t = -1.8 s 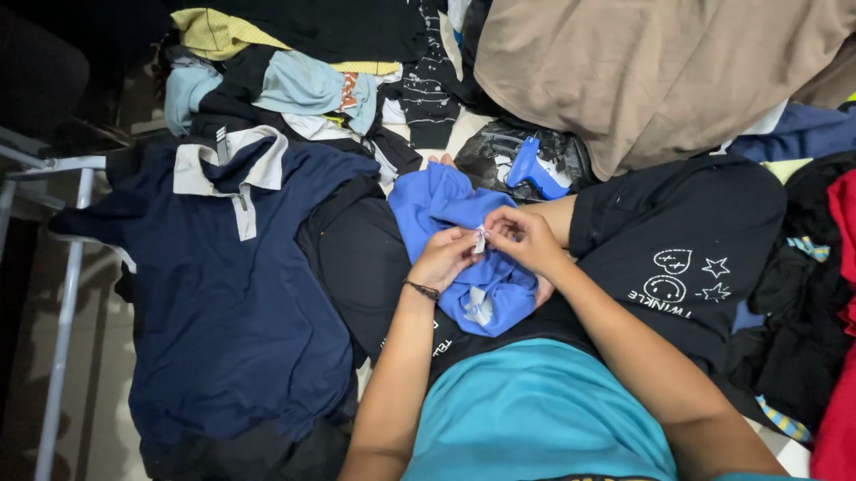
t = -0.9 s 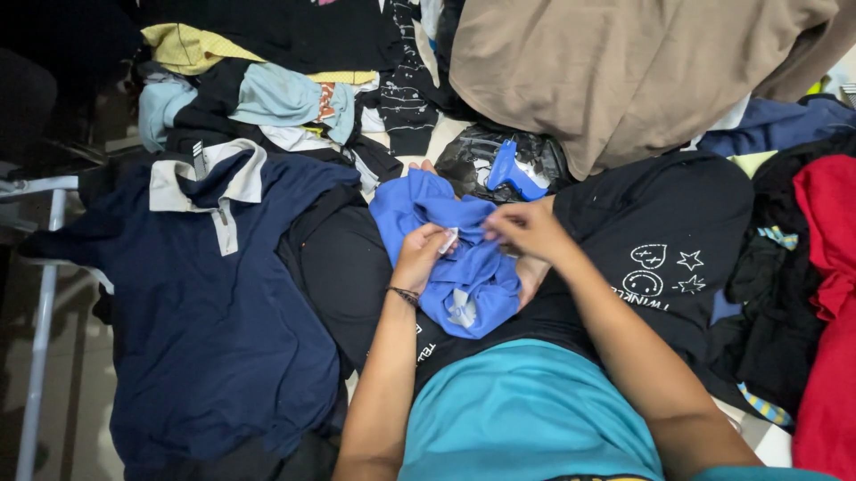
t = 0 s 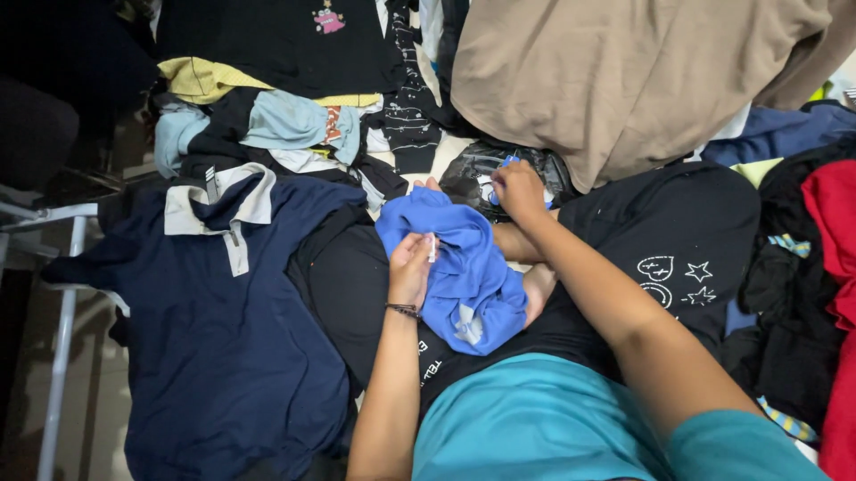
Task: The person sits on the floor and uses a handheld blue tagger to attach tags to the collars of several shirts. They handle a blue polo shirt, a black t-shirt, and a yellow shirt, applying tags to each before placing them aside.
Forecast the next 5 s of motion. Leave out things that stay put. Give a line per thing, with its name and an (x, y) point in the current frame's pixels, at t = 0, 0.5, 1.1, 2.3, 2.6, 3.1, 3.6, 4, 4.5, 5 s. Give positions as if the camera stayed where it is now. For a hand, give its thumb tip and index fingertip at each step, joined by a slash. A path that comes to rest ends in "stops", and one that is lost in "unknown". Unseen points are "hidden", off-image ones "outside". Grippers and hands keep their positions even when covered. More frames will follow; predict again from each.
bright blue polo shirt: (452, 267) (452, 269) (455, 269) (457, 283) stops
blue tagging gun: (512, 175) (512, 175) (512, 175) (512, 175) (512, 175) (512, 175) (512, 175) (508, 188) (523, 240) (503, 252)
left hand: (432, 237)/(431, 233) (432, 236)/(427, 227) (446, 242)/(438, 227) (459, 250)/(451, 228) (460, 253)/(451, 228) (459, 253)/(456, 235) (450, 247)/(444, 238) stops
right hand: (495, 186)/(495, 181) (479, 176)/(478, 171) (501, 174)/(502, 175) (468, 242)/(470, 236) (465, 242)/(468, 234) (469, 244)/(469, 240) (493, 207)/(488, 213) (513, 209)/(525, 180) (481, 241)/(494, 233) (469, 257)/(481, 265)

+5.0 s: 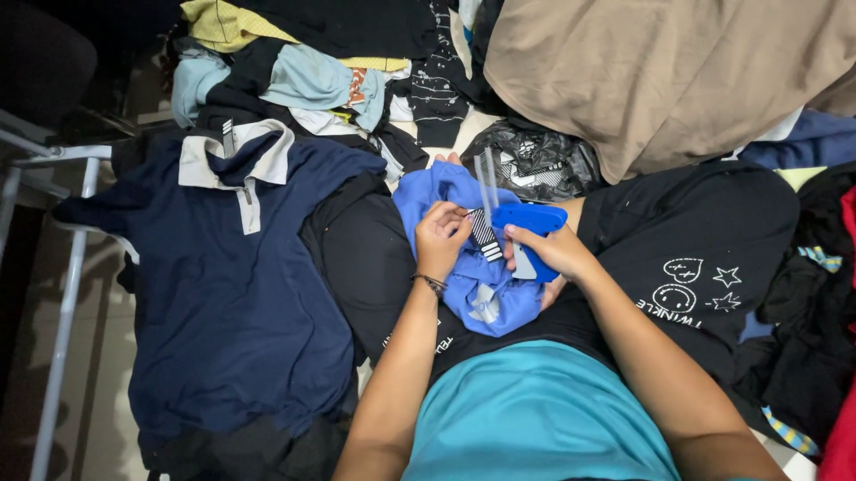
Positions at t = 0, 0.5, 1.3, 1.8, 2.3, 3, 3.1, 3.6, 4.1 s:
blue tagging gun: (530, 227) (519, 231) (508, 229) (513, 229) (512, 225) (525, 226) stops
left hand: (473, 218)/(466, 208) (474, 220)/(472, 211) (472, 216)/(466, 202) (467, 219)/(461, 204) (476, 218)/(462, 197) (479, 215)/(477, 203) (476, 212)/(477, 201) (487, 220)/(484, 209) (488, 221)/(484, 211)
right hand: (489, 231)/(499, 241) (493, 234)/(499, 252) (488, 233)/(495, 229) (486, 229)/(490, 226) (489, 226)/(494, 226) (498, 226)/(505, 239) (487, 231)/(497, 233) (494, 228)/(499, 239) (502, 225)/(508, 248)

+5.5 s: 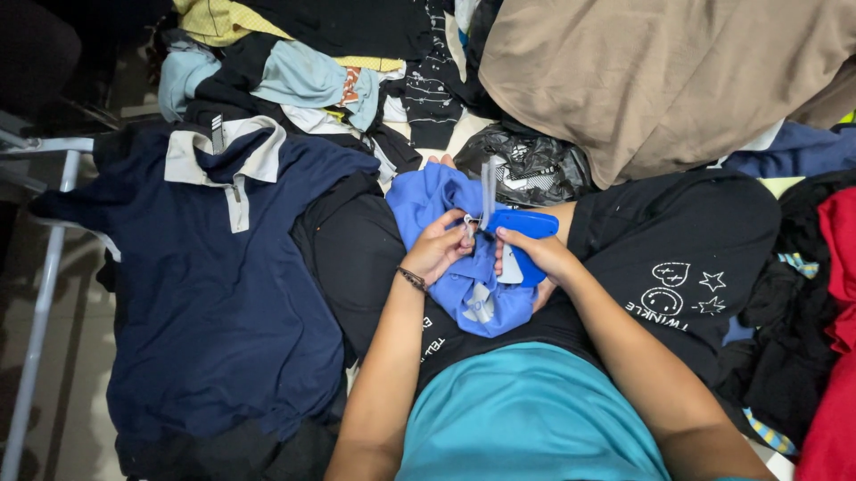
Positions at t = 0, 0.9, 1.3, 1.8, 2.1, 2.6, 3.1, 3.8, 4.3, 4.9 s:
blue tagging gun: (522, 232) (538, 233) (540, 231) (530, 232) (527, 232) (527, 233) (514, 234) (506, 238) (541, 234) (540, 170)
black-and-white striped hang tag: (475, 228) (493, 230) (496, 224) hidden hidden hidden hidden hidden hidden (481, 228)
left hand: (469, 228)/(469, 213) (471, 224)/(469, 221) (473, 224)/(462, 202) (478, 228)/(467, 200) (475, 225)/(467, 198) (474, 228)/(466, 197) (472, 231)/(462, 190) (469, 227)/(458, 184) (461, 223)/(455, 177) (448, 226)/(436, 190)
right hand: (487, 234)/(500, 229) (508, 232)/(504, 248) (509, 231)/(511, 242) (492, 238)/(502, 242) (497, 233)/(502, 246) (498, 235)/(504, 249) (489, 239)/(496, 251) (475, 230)/(485, 239) (512, 239)/(519, 248) (542, 193)/(557, 164)

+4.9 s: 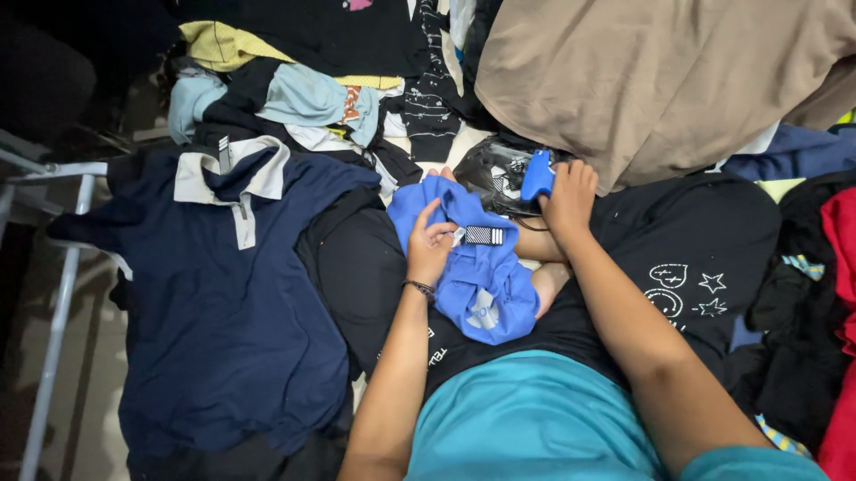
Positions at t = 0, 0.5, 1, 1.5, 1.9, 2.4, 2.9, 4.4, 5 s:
bright blue polo shirt: (464, 262) (465, 263) (463, 261) (461, 258) (484, 259) (476, 255) (511, 251) (481, 264) (482, 265)
black-and-white striped hang tag: (483, 237) (482, 235) (486, 278) (469, 280) (490, 247) (478, 249) (503, 233) hidden hidden
left hand: (451, 235)/(437, 200) (462, 238)/(440, 204) (455, 240)/(438, 200) (441, 226)/(429, 232) (438, 221)/(435, 227) (415, 220)/(419, 224) (414, 217)/(442, 209) (494, 246)/(475, 229) (488, 234)/(472, 225)
right hand: (543, 200)/(556, 171) (474, 244)/(477, 223) (473, 265)/(474, 255) (486, 257)/(487, 222) (541, 207)/(544, 207) (543, 234)/(539, 220) (591, 187)/(561, 195) (496, 250)/(495, 242) (493, 245)/(490, 236)

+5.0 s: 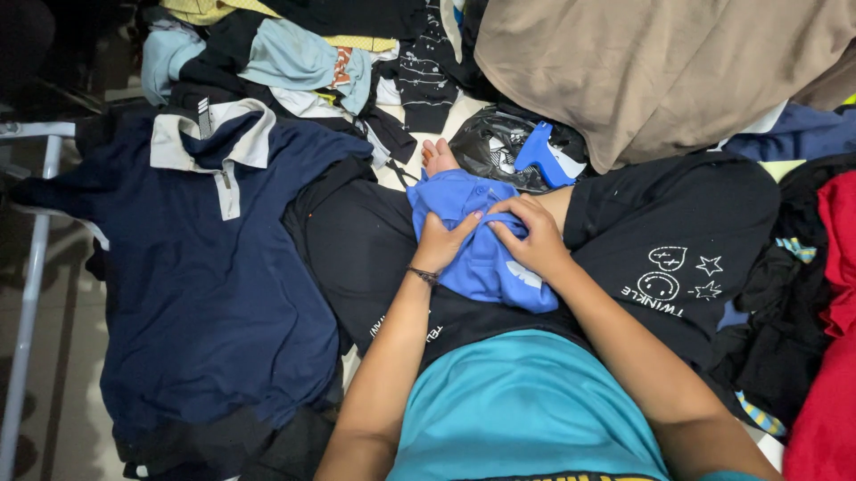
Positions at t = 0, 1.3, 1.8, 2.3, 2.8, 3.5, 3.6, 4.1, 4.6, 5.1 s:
bright blue polo shirt: (481, 243) (481, 244) (480, 244) (483, 241) (498, 243) (497, 230) (504, 232) (508, 232) (490, 223) (505, 220)
black-and-white striped hang tag: hidden hidden hidden (527, 180) (558, 198) (548, 188) (568, 185) (546, 170) (557, 114) (505, 121)
left hand: (488, 211)/(471, 201) (488, 216)/(468, 201) (484, 216)/(469, 200) (456, 238)/(450, 208) (423, 208)/(432, 192) (425, 225)/(430, 209) (430, 221)/(431, 200) (415, 220)/(402, 210) (410, 219)/(416, 167) (380, 214)/(369, 168)
right hand: (494, 223)/(491, 214) (490, 226)/(486, 214) (493, 222)/(488, 218) (529, 200)/(520, 190) (546, 213)/(548, 194) (580, 176)/(565, 205) (628, 174)/(570, 175) (591, 179)/(591, 166) (549, 205)/(544, 201) (588, 174)/(574, 170)

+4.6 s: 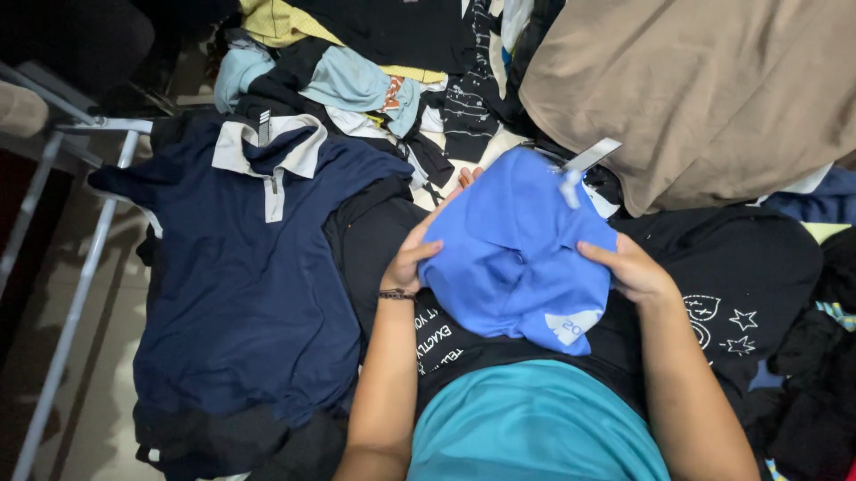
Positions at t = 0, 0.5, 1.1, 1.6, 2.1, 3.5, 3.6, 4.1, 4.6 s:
bright blue polo shirt: (519, 251) (533, 250) (477, 229) (328, 243) (190, 209) (273, 220) (275, 218) (285, 215) (287, 227)
black-and-white striped hang tag: (593, 155) (541, 158) (444, 139) (301, 178) hidden hidden hidden hidden hidden
left hand: (444, 238)/(454, 191) (416, 231)/(409, 188) (369, 228)/(373, 213) (265, 252)/(262, 238) (55, 137)/(6, 145) (240, 304)/(232, 307) (221, 284)/(233, 287) (237, 266)/(222, 272) (184, 319)/(159, 310)
right hand: (577, 239)/(573, 235) (618, 215)/(604, 209) (522, 170)/(500, 176) (390, 218)/(417, 201) (242, 133)/(258, 121) (361, 124)/(358, 98) (358, 118)/(353, 97) (217, 222)/(190, 212) (245, 198)/(209, 181)

